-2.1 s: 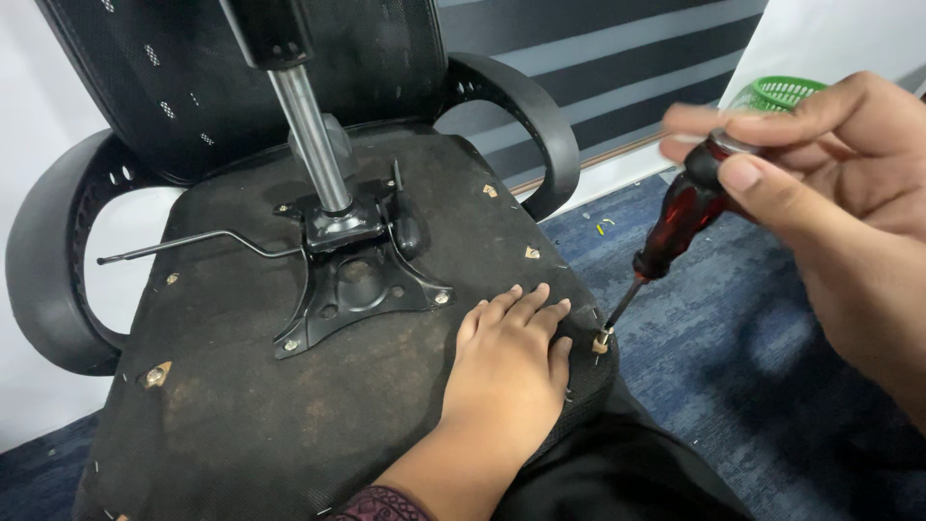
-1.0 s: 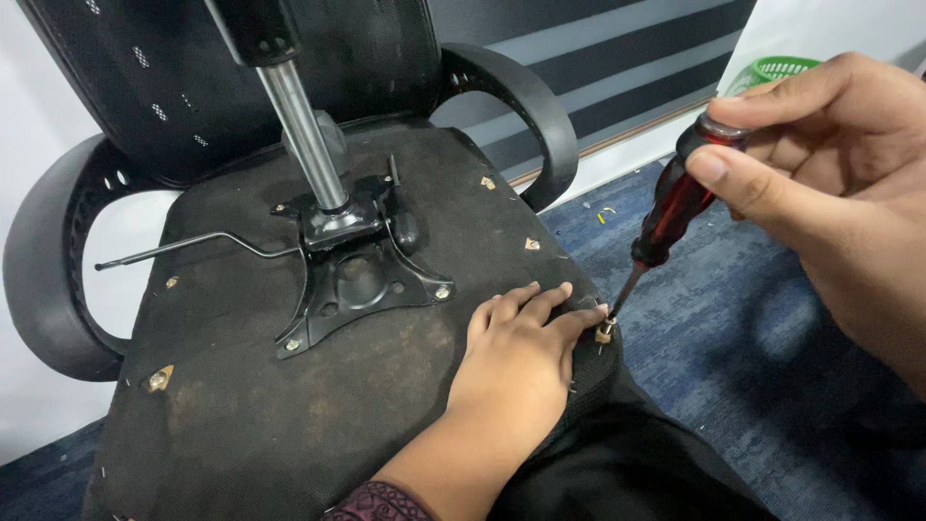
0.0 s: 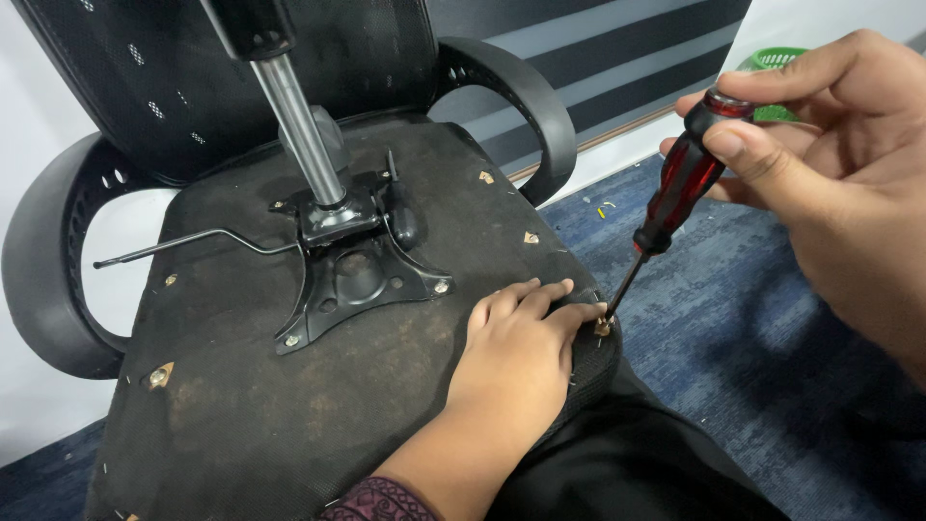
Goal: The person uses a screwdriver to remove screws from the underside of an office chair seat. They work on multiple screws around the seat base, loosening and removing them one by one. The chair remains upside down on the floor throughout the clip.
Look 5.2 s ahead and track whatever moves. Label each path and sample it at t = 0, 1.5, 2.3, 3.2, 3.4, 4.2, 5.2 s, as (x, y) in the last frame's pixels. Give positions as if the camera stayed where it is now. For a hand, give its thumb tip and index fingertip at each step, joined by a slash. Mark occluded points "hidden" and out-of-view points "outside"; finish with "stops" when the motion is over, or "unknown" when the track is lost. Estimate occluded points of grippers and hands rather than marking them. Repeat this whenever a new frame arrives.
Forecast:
left hand: (573, 333)/(597, 305) (607, 330)/(601, 320) (615, 324)/(607, 298) (590, 318)/(586, 292) (591, 319)/(586, 294) (590, 318)/(587, 297) (594, 343)/(598, 288)
right hand: (735, 124)/(744, 89) (738, 123)/(698, 94) (744, 130)/(723, 101) (725, 133)/(737, 114) (743, 131)/(766, 114) (718, 140)/(751, 110) (718, 147)/(723, 114)

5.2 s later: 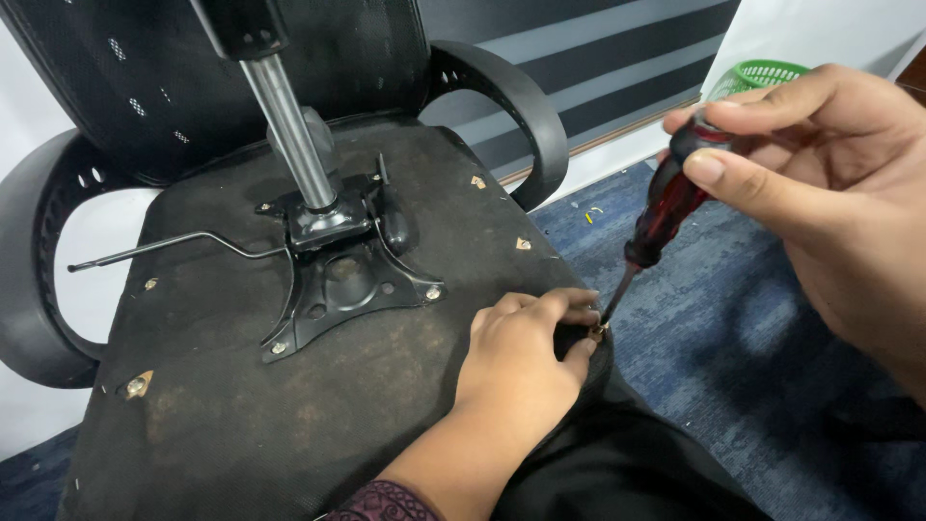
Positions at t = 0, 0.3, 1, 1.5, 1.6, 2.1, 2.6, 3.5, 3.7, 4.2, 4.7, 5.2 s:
left hand: (586, 350)/(589, 295) (590, 344)/(592, 302) (593, 345)/(596, 303) (593, 347)/(599, 304) (590, 351)/(596, 301) (591, 352)/(599, 308) (593, 346)/(598, 304) (590, 357)/(594, 311) stops
right hand: (710, 158)/(715, 126) (745, 145)/(725, 117) (730, 150)/(675, 122) (690, 174)/(684, 120) (714, 161)/(682, 120) (693, 168)/(710, 137) (696, 161)/(709, 132) (727, 161)/(699, 110) (721, 164)/(691, 110) (730, 140)/(692, 116) (693, 167)/(688, 117) (693, 157)/(698, 118)

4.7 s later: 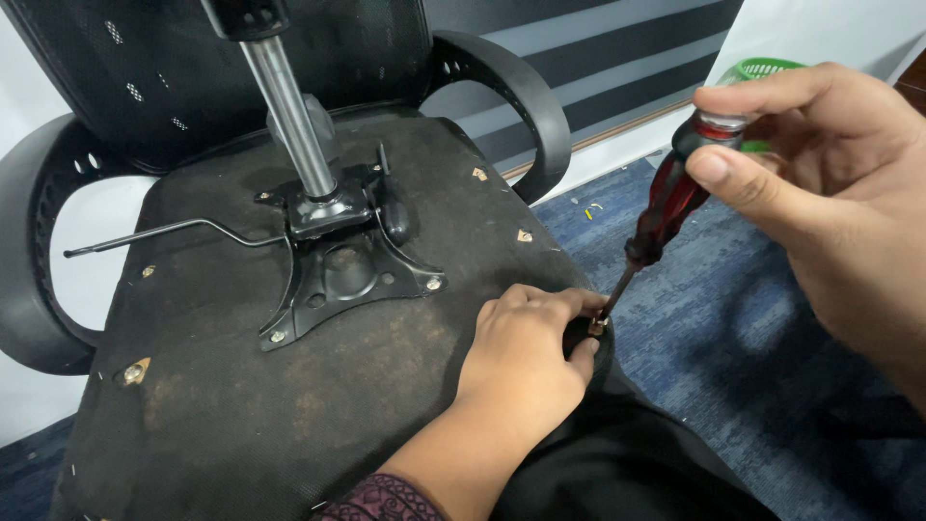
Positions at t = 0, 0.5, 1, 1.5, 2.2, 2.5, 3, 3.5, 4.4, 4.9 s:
red and black screwdriver: (666, 213) (667, 215) (671, 218) (666, 217) (662, 208) (676, 206) (652, 178) (602, 222) (630, 222) (627, 214)
small metal screw: (600, 321) (600, 321) (604, 322) (602, 322) (603, 324) (600, 322) (610, 322) (623, 321) (604, 320) (607, 321)
left hand: (590, 347)/(598, 306) (591, 344)/(597, 308) (592, 352)/(601, 306) (596, 348)/(603, 298) (595, 350)/(606, 306) (592, 356)/(602, 298) (683, 203)/(657, 78) (633, 154)/(619, 102) (658, 124)/(655, 97) (642, 137)/(632, 108)
right hand: (705, 157)/(700, 106) (704, 147)/(710, 107) (705, 153)/(716, 123) (717, 144)/(713, 119) (732, 140)/(714, 103) (726, 127)/(724, 93) (716, 133)/(718, 65) (609, 288)/(597, 286) (595, 319)/(590, 313) (594, 325)/(592, 312)

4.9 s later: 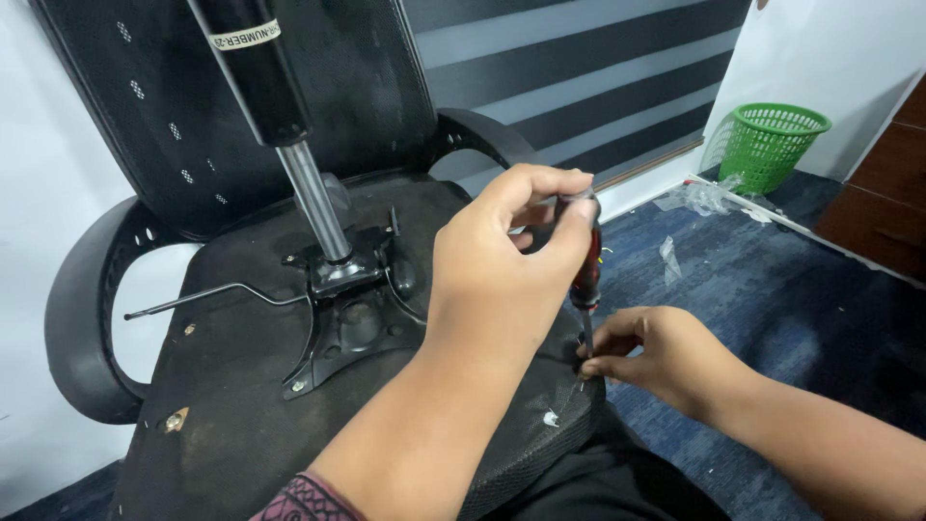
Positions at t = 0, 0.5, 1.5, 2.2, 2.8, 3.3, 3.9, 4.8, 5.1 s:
red and black screwdriver: (586, 275) (627, 256) (597, 228) (604, 286) (603, 297) (608, 289) (611, 271) stops
left hand: (590, 212)/(582, 188) (675, 243)/(666, 202) (649, 206)/(620, 188) (617, 196)/(619, 184) (632, 207)/(621, 186) (629, 208)/(619, 188) (580, 321)/(572, 288) (587, 371)/(574, 358) (584, 371)/(575, 356)
right hand: (586, 369)/(584, 356) (586, 365)/(578, 337) (576, 372)/(590, 367) (575, 381)/(596, 371) (582, 380)/(598, 372) (572, 330)/(577, 259) (636, 228)/(613, 178) (644, 207)/(634, 196) (639, 224)/(621, 205)

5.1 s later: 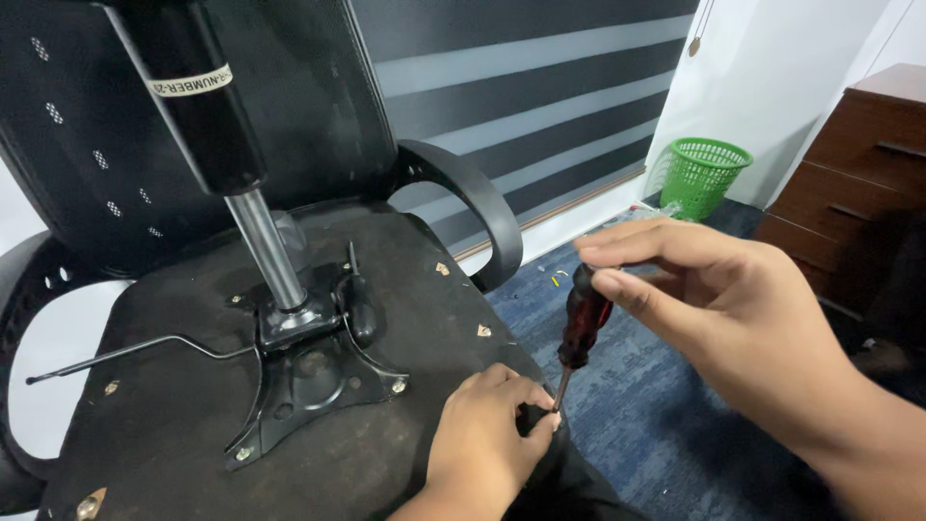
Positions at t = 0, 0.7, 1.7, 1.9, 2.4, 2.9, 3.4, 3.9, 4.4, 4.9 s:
red and black screwdriver: (580, 330) (599, 329) (604, 328) (618, 332) (613, 331) (609, 333) (604, 331) (611, 335) stops
right hand: (609, 287)/(591, 266) (647, 285)/(637, 265) (644, 277)/(638, 251) (648, 272)/(653, 257) (638, 278)/(633, 256) (638, 282)/(642, 266) (651, 264)/(639, 248) (674, 263)/(659, 247) (680, 270)/(665, 244) (652, 266)/(655, 241)

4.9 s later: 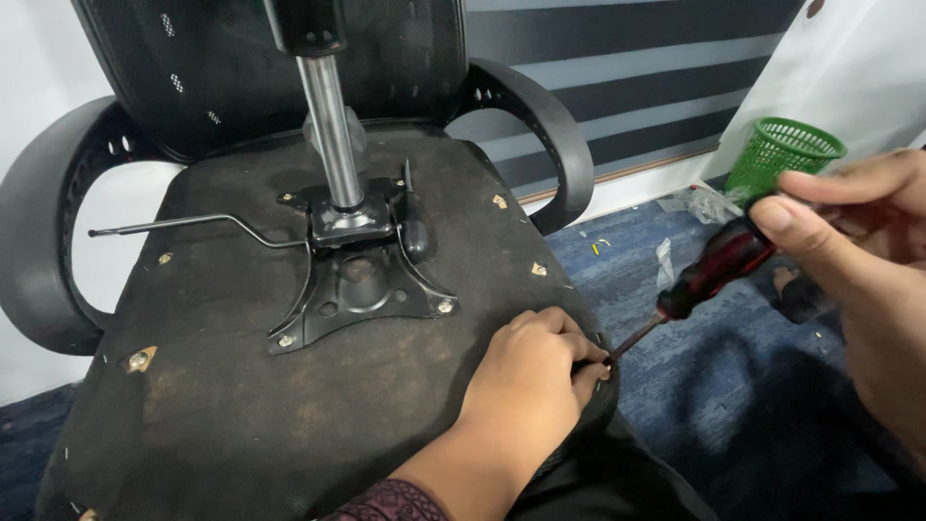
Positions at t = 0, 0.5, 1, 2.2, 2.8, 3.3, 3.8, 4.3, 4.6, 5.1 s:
red and black screwdriver: (702, 278) (700, 277) (705, 284) (677, 275) (689, 276) (679, 271) (691, 272) (686, 274) (698, 274) (687, 273)
right hand: (774, 200)/(779, 176) (767, 194)/(776, 184) (759, 203)/(785, 188) (765, 213)/(748, 194) (771, 201)/(780, 197) (764, 210)/(748, 184) (776, 202)/(762, 181) (755, 215)/(752, 183) (773, 204)/(781, 190) (772, 209)/(767, 195)

